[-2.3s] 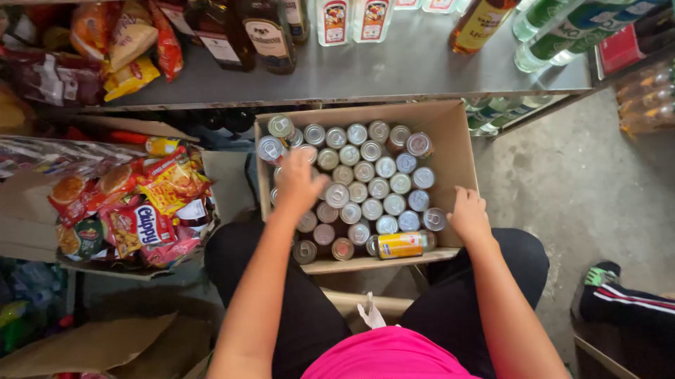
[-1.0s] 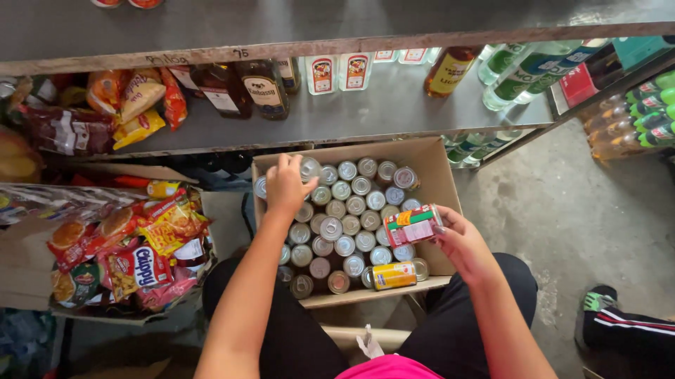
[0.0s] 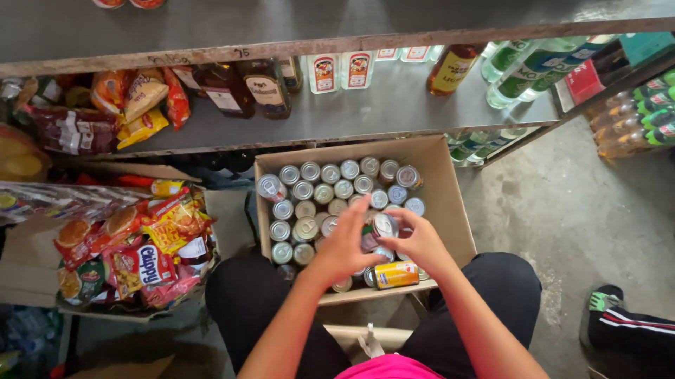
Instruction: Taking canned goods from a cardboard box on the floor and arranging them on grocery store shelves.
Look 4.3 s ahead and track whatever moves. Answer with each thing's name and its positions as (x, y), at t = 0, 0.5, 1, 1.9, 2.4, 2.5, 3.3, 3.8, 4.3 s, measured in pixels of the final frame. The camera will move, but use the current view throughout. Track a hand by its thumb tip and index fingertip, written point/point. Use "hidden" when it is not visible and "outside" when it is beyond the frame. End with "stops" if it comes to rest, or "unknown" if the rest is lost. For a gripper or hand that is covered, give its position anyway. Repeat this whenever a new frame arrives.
red Young's Town sardine can: (380, 228) (338, 221) (340, 231) (350, 253) (361, 279) (367, 283) (383, 305) (374, 305) (376, 310)
red Young's Town sardine can: (407, 177) (402, 175) (419, 159) (449, 203) (437, 219) (435, 227) (429, 240) (424, 235) (427, 254)
left hand: (380, 252)/(365, 197) (346, 219)/(339, 202) (338, 225)/(336, 211) (330, 241)/(346, 221) (352, 268)/(368, 235) (362, 277)/(376, 243) (381, 302)/(398, 256) (375, 302)/(391, 252) (376, 306)/(394, 258)
right hand: (382, 240)/(383, 215) (409, 193)/(410, 162) (435, 161)/(438, 150) (480, 188)/(432, 183) (462, 215)/(463, 186) (467, 208)/(459, 177) (441, 212)/(423, 185) (442, 220)/(445, 199) (445, 232)/(438, 202)

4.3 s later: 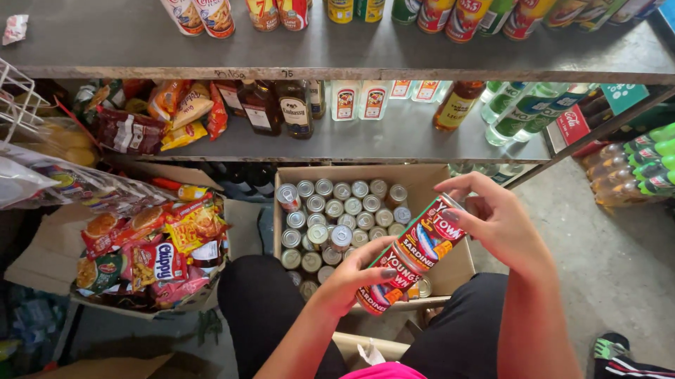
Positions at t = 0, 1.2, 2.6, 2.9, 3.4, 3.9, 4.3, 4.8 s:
red Young's Town sardine can: (388, 279) (403, 260) (500, 70) outside outside outside outside outside
red Young's Town sardine can: (432, 231) (434, 193) outside outside outside outside outside outside
left hand: (388, 273)/(404, 242) (402, 251)/(407, 216) (542, 37)/outside outside outside outside outside outside
right hand: (447, 212)/(441, 190) (444, 197)/(455, 157) (472, 116)/(552, 15) outside outside outside outside outside

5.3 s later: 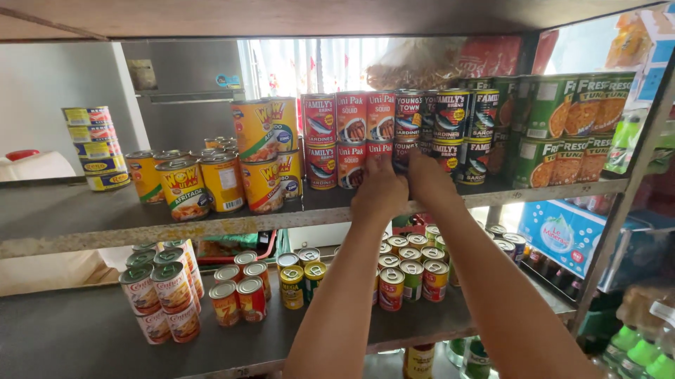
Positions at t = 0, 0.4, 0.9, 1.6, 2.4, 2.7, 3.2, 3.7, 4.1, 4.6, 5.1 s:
left hand: (399, 177)/(385, 158) (402, 180)/(387, 161) (405, 179)/(386, 155) outside outside outside outside outside outside outside outside
right hand: (409, 169)/(413, 161) (404, 176)/(408, 160) (396, 180)/(396, 152) outside outside outside outside outside outside outside outside

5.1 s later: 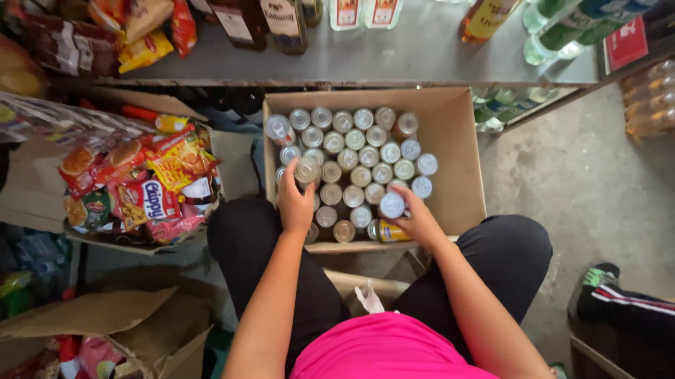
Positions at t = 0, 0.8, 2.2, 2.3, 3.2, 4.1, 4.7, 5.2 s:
gold-lidded can with dark label: (307, 172) (321, 213) (329, 192) (328, 192) (330, 197) (327, 203) stops
orange Uni-Pak squid can: (392, 205) (376, 215) (376, 215) (376, 215) (376, 215) (382, 203) (389, 241) (403, 279)
orange Uni-Pak squid can: (422, 187) (422, 187) (413, 190) (409, 190) (371, 197) (415, 174) hidden hidden
left hand: (313, 184)/(295, 159) (325, 221)/(321, 190) (331, 206)/(326, 178) (332, 207)/(326, 178) (338, 212)/(331, 180) (390, 217)/(381, 186) (373, 203)/(405, 192) (413, 239)/(427, 206)
right hand: (386, 218)/(391, 188) (388, 217)/(392, 205) (443, 180)/(436, 183) (440, 177)/(432, 182) (397, 182)/(401, 188) (437, 185)/(435, 164) (496, 184)/(479, 143) (473, 197)/(468, 144)

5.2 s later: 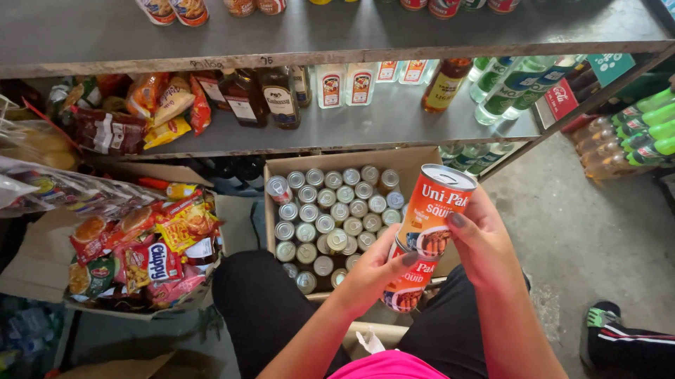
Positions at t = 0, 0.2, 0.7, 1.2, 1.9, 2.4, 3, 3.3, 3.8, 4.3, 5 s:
orange Uni-Pak squid can: (407, 282) (411, 283) (409, 285) (409, 284) (408, 285) (406, 283) (411, 284) (407, 281) (400, 262) (420, 259) (455, 253)
orange Uni-Pak squid can: (436, 212) (439, 211) (440, 211) (439, 212) (438, 211) (445, 212) (452, 216) (454, 216) (415, 177) (428, 227) (502, 121)
left hand: (412, 253)/(421, 229) (416, 254)/(425, 230) (414, 252)/(424, 229) (414, 254)/(424, 232) (410, 257)/(421, 218) (417, 262)/(424, 228) (421, 270)/(430, 230) (421, 273)/(427, 226) (379, 237)/(409, 185) (374, 259)/(414, 209) (447, 195)/(467, 142)
right hand: (455, 214)/(446, 176) (453, 214)/(450, 173) (454, 218)/(456, 180) (452, 219)/(454, 177) (461, 224)/(451, 174) (477, 224)/(457, 179) (488, 234)/(463, 184) (499, 253)/(447, 170) (484, 244)/(434, 174) (426, 308)/(384, 213) (495, 215)/(451, 124)

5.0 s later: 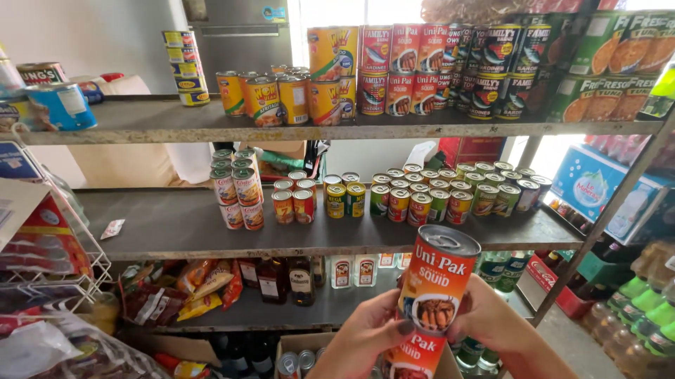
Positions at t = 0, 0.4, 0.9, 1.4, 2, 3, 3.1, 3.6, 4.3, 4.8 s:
orange Uni-Pak squid can: (415, 356) (425, 341) (434, 115) (423, 98) (424, 101) (425, 104) (425, 103) (428, 103) (430, 97) (430, 96)
orange Uni-Pak squid can: (437, 280) (438, 260) (456, 32) (434, 41) (433, 46) stops
left hand: (405, 318)/(423, 294) (421, 306)/(430, 280) (440, 86)/(437, 66) (426, 74)/(423, 65) (423, 84)/(409, 76) (417, 82)/(410, 75) (420, 81)/(413, 75) (419, 86)/(410, 74) (429, 86)/(409, 69) (431, 87)/(417, 69)
right hand: (449, 342)/(418, 286) (460, 323)/(418, 267) (473, 77)/(471, 52) (443, 73)/(444, 56) (448, 79)/(440, 78) (440, 85)/(435, 79) (427, 98)/(432, 75) (427, 111)/(444, 72) (429, 108)/(445, 76) (427, 100)/(452, 76)

